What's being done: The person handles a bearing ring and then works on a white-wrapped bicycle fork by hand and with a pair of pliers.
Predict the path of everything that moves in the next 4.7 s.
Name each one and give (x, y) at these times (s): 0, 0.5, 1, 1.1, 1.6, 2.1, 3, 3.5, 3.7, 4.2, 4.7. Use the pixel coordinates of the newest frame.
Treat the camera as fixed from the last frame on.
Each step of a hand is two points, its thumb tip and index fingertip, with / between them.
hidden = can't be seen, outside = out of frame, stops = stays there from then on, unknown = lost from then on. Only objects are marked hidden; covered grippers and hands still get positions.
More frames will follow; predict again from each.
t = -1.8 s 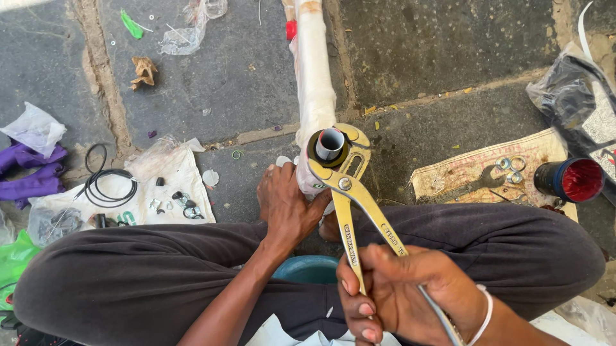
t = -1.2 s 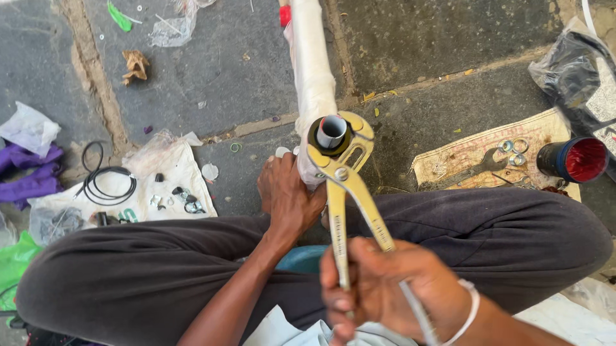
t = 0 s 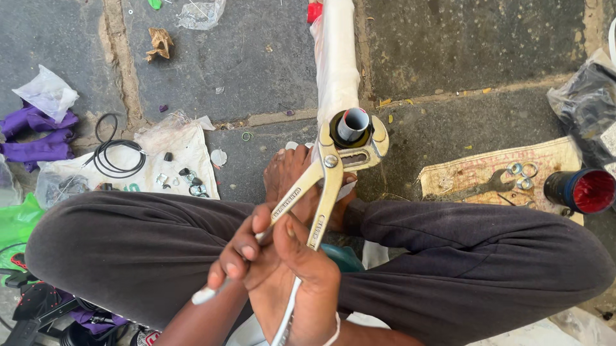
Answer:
metal groove-joint pliers: (322, 183) (377, 208) (367, 162) (363, 147) hidden hidden (393, 134) (407, 147) (413, 153) (396, 140) (394, 131)
white-wrapped bicycle frame with fork: (337, 94) (322, 100) (331, 84) (338, 82) (340, 89) (346, 100) (358, 82) (361, 81) (370, 94) (352, 92) (350, 85)
left hand: (338, 177)/(314, 161) (325, 184)/(304, 153) (279, 130)/(297, 154) (284, 122)/(300, 150) (284, 141)/(305, 166) (288, 136)/(309, 164) (291, 134)/(312, 161) (306, 149)/(326, 176) (298, 127)/(318, 161) (287, 133)/(311, 161) (283, 134)/(307, 158)
right hand: (296, 224)/(262, 230) (377, 247)/(347, 264) (364, 144)/(352, 149) (351, 151)/(340, 157) (357, 127)/(358, 131) (366, 152)/(373, 156) (376, 148)/(365, 150) (375, 127)/(364, 129) (390, 160)/(380, 158) (380, 147)/(372, 147) (380, 144)/(374, 141)

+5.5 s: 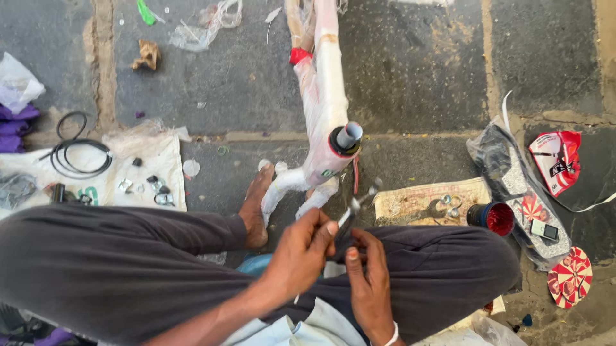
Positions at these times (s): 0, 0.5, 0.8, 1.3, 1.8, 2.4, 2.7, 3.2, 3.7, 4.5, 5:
metal groove-joint pliers: (346, 216) (366, 236) (369, 221) (376, 211) (365, 193) (350, 192) (352, 201) (361, 199) (347, 194) (358, 196) (364, 201)
white-wrapped bicycle frame with fork: (327, 113) (327, 113) (327, 113) (327, 113) (327, 113) (331, 119) (323, 128) stops
left hand: (335, 222)/(333, 236) (358, 247)/(354, 252) (361, 234)/(361, 244) (360, 214)/(364, 226) (359, 195)/(371, 200) (325, 193)/(308, 161) (318, 194)/(311, 173) (316, 195)/(308, 176) (318, 197)/(305, 173) stops
right hand: (361, 251)/(358, 238) (357, 248)/(345, 245) (360, 259)/(353, 248) (358, 290)/(359, 286) (401, 286)/(383, 262) (357, 254)/(313, 263) (366, 266)/(326, 275) (377, 265)/(348, 282) (336, 249)/(293, 250) (370, 251)/(354, 280) (389, 261)/(350, 270)

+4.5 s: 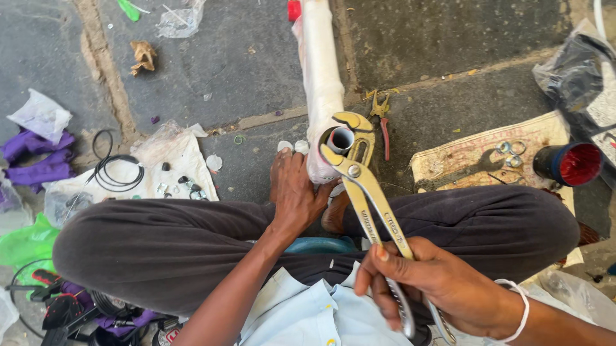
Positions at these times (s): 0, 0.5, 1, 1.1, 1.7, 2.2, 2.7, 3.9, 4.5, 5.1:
metal groove-joint pliers: (365, 192) (368, 205) (368, 203) (372, 203) (338, 216) (359, 206) (338, 213) (376, 221) (381, 147) (381, 147)
white-wrapped bicycle frame with fork: (324, 108) (328, 107) (326, 110) (328, 110) (330, 110) (325, 111) (327, 110) (330, 106) (328, 81) (328, 81)
left hand: (338, 181)/(321, 156) (334, 181)/(320, 157) (338, 182)/(321, 159) (339, 183)/(322, 159) (335, 180)/(320, 163) (339, 183)/(316, 160) (335, 181)/(317, 159) (344, 180)/(318, 165) (289, 143)/(296, 150) (286, 128)/(304, 154)
right hand: (381, 261)/(368, 290) (397, 281)/(358, 285) (400, 262)/(362, 286) (402, 261)/(363, 289) (313, 270)/(273, 279) (392, 262)/(372, 294) (338, 261)/(291, 284) (370, 267)/(350, 281) (357, 142)/(341, 146) (367, 148)/(363, 141)

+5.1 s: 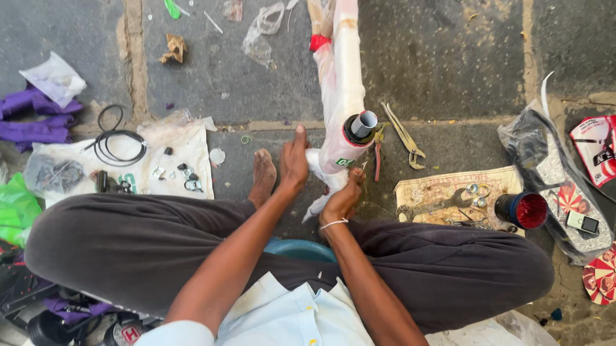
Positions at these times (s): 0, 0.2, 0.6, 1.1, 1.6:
white-wrapped bicycle frame with fork: (343, 101) (345, 99) (349, 90) (345, 83) (347, 83)
left hand: (300, 132)/(308, 160) (294, 137)/(305, 162) (362, 161)/(321, 104) (363, 147)/(332, 103) (363, 142)/(334, 99)
right hand: (362, 166)/(358, 161) (354, 157)/(342, 157) (334, 175)/(350, 160) (328, 175)/(339, 171) (327, 177)/(336, 176)

